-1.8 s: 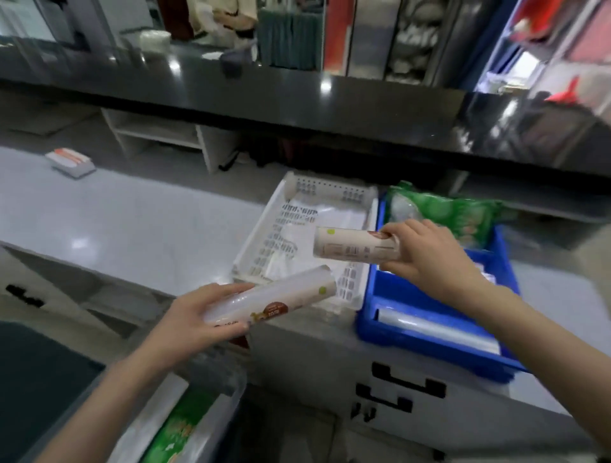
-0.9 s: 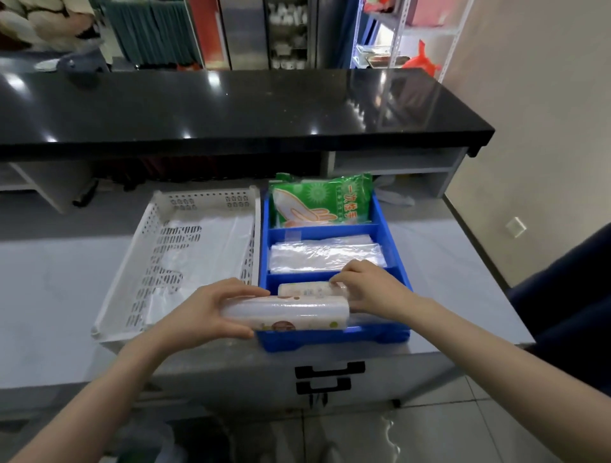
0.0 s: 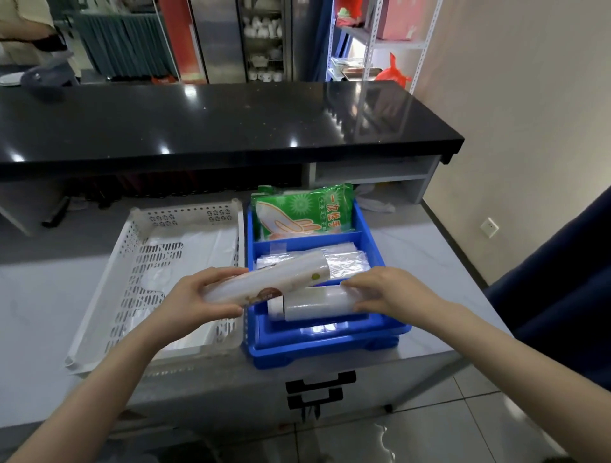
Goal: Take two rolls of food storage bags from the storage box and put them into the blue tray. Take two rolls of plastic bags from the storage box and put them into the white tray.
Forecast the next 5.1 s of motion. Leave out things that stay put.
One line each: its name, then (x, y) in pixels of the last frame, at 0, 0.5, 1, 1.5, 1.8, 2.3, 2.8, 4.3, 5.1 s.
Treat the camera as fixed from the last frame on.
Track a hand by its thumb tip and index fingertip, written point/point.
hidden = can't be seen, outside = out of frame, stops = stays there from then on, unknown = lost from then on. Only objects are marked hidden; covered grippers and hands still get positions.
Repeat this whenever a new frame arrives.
printed roll of food storage bags: (269, 281) (316, 299) (321, 311) hidden hidden hidden hidden hidden hidden
printed roll of food storage bags: (327, 302) (378, 251) (334, 289) (313, 303) (334, 287) stops
left hand: (241, 314)/(247, 272) (289, 318)/(298, 281) (295, 315)/(291, 295) (281, 320)/(280, 292) (212, 330)/(211, 312) outside outside outside outside
right hand: (353, 305)/(341, 280) (401, 262)/(398, 237) (358, 297)/(350, 271) (324, 311)/(315, 283) (244, 314)/(232, 297) outside outside outside outside

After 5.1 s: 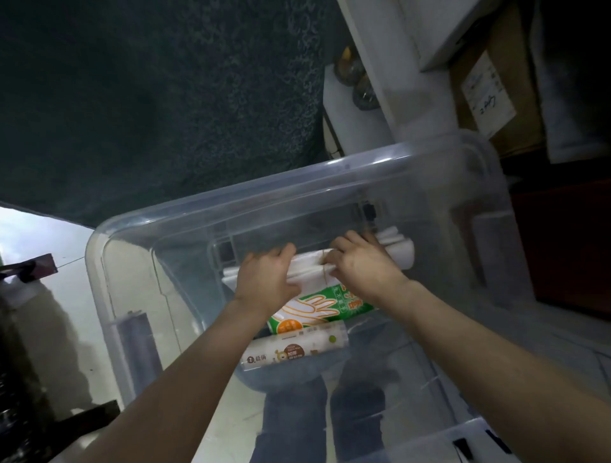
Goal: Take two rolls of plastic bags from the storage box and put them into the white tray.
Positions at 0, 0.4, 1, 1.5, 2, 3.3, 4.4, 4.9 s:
rubber-banded rolls of white plastic bags: (315, 270) (364, 314) hidden hidden hidden hidden hidden hidden
left hand: (297, 284)/(290, 258) (323, 328)/(320, 279) unknown
right hand: (330, 265)/(328, 255) (386, 320)/(388, 305) unknown

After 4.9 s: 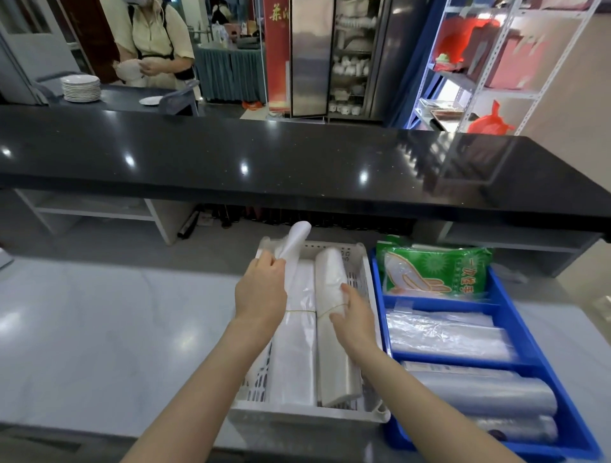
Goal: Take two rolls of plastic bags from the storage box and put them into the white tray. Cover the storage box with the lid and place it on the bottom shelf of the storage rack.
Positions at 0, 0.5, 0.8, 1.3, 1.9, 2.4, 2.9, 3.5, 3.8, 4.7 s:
rubber-banded rolls of white plastic bags: (317, 327) (326, 325) (338, 352) (338, 352) hidden hidden hidden hidden hidden hidden
loose flat white plastic bags: (279, 277) (283, 294) (295, 311) (296, 312) (307, 316) (307, 316) (307, 316) (307, 316) (307, 316) hidden
left hand: (265, 279)/(277, 259) (293, 292)/(303, 273) (313, 314)/(316, 298) (334, 343)/(327, 306) (281, 353)/(272, 329) outside outside outside outside outside
right hand: (337, 313)/(344, 282) (332, 310)/(343, 286) (332, 301)/(334, 283) (339, 319)/(337, 297) (298, 327)/(292, 305) outside outside outside outside unknown

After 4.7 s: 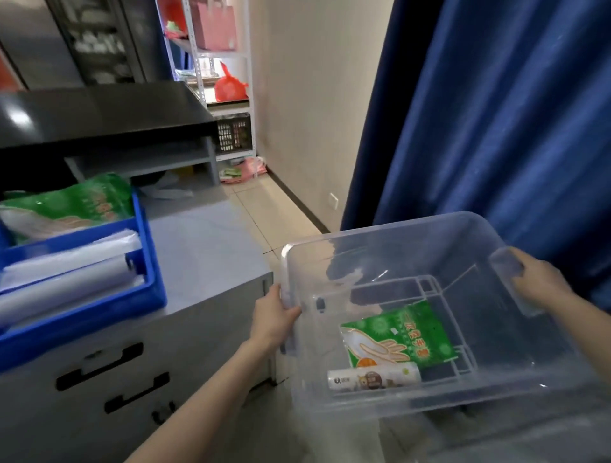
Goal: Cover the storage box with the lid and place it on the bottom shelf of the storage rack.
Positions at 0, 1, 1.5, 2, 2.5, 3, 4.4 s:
clear plastic storage box: (420, 320) (309, 181) (269, 144) (226, 119) (167, 123) (136, 115) (145, 92)
left hand: (303, 305)/(292, 291) (255, 165)/(243, 153) (224, 123)/(213, 116) (186, 104)/(174, 96) (125, 105)/(113, 100) (91, 93)/(80, 88) (131, 73)/(136, 70)
right hand: (503, 264)/(502, 256) (358, 132)/(357, 133) (301, 103)/(302, 104) (253, 84)/(247, 79) (188, 86)/(182, 83) (160, 85)/(157, 84) (159, 90)/(167, 90)

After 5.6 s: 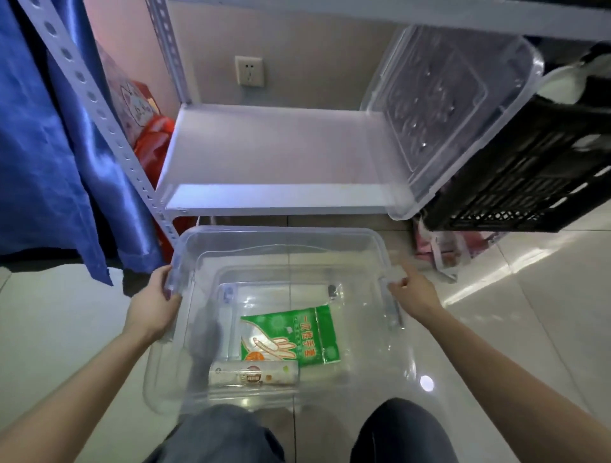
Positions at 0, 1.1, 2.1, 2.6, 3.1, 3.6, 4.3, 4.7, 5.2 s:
clear plastic storage box: (282, 320) (285, 326) (285, 326) (285, 326) (285, 326) (285, 326) (284, 328) (290, 336) (311, 244)
clear plastic box lid: (449, 110) (447, 185) (377, 258) (302, 306) (284, 302) (285, 309) (286, 311) (291, 315) (312, 185)
left hand: (182, 287)/(171, 270) (479, 180)/(506, 120) (364, 269)/(374, 260) (229, 329)/(220, 300) (166, 321)/(156, 300) (180, 310)/(152, 307) (174, 312)/(158, 308) (162, 334)/(141, 306) (119, 217)/(83, 170)
right hand: (392, 282)/(396, 262) (552, 227)/(572, 223) (580, 292)/(554, 299) (419, 340)/(430, 312) (390, 325)/(397, 307) (385, 307)/(407, 300) (389, 314)/(402, 301) (415, 323)/(430, 297) (488, 205)/(512, 168)

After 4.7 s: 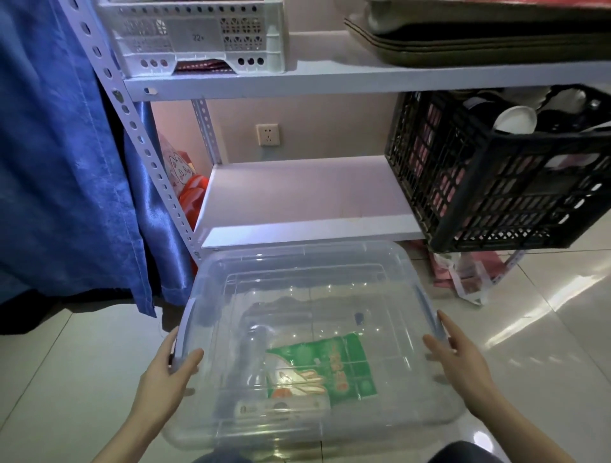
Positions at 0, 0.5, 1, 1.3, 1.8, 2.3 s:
clear plastic storage box: (310, 358) (320, 264) (305, 210) (298, 200) (305, 185) (302, 175)
clear plastic box lid: (310, 336) (321, 213) (303, 149) (292, 139) (304, 127) (300, 122)
left hand: (198, 349)/(181, 326) (175, 243)/(153, 212) (182, 163)/(182, 150) (233, 199)/(250, 180) (234, 189)/(256, 156) (253, 174)/(252, 136)
right hand: (425, 335)/(438, 311) (462, 218)/(480, 187) (434, 163)/(426, 149) (407, 147)/(415, 138) (366, 162)/(363, 144) (351, 168)/(352, 128)

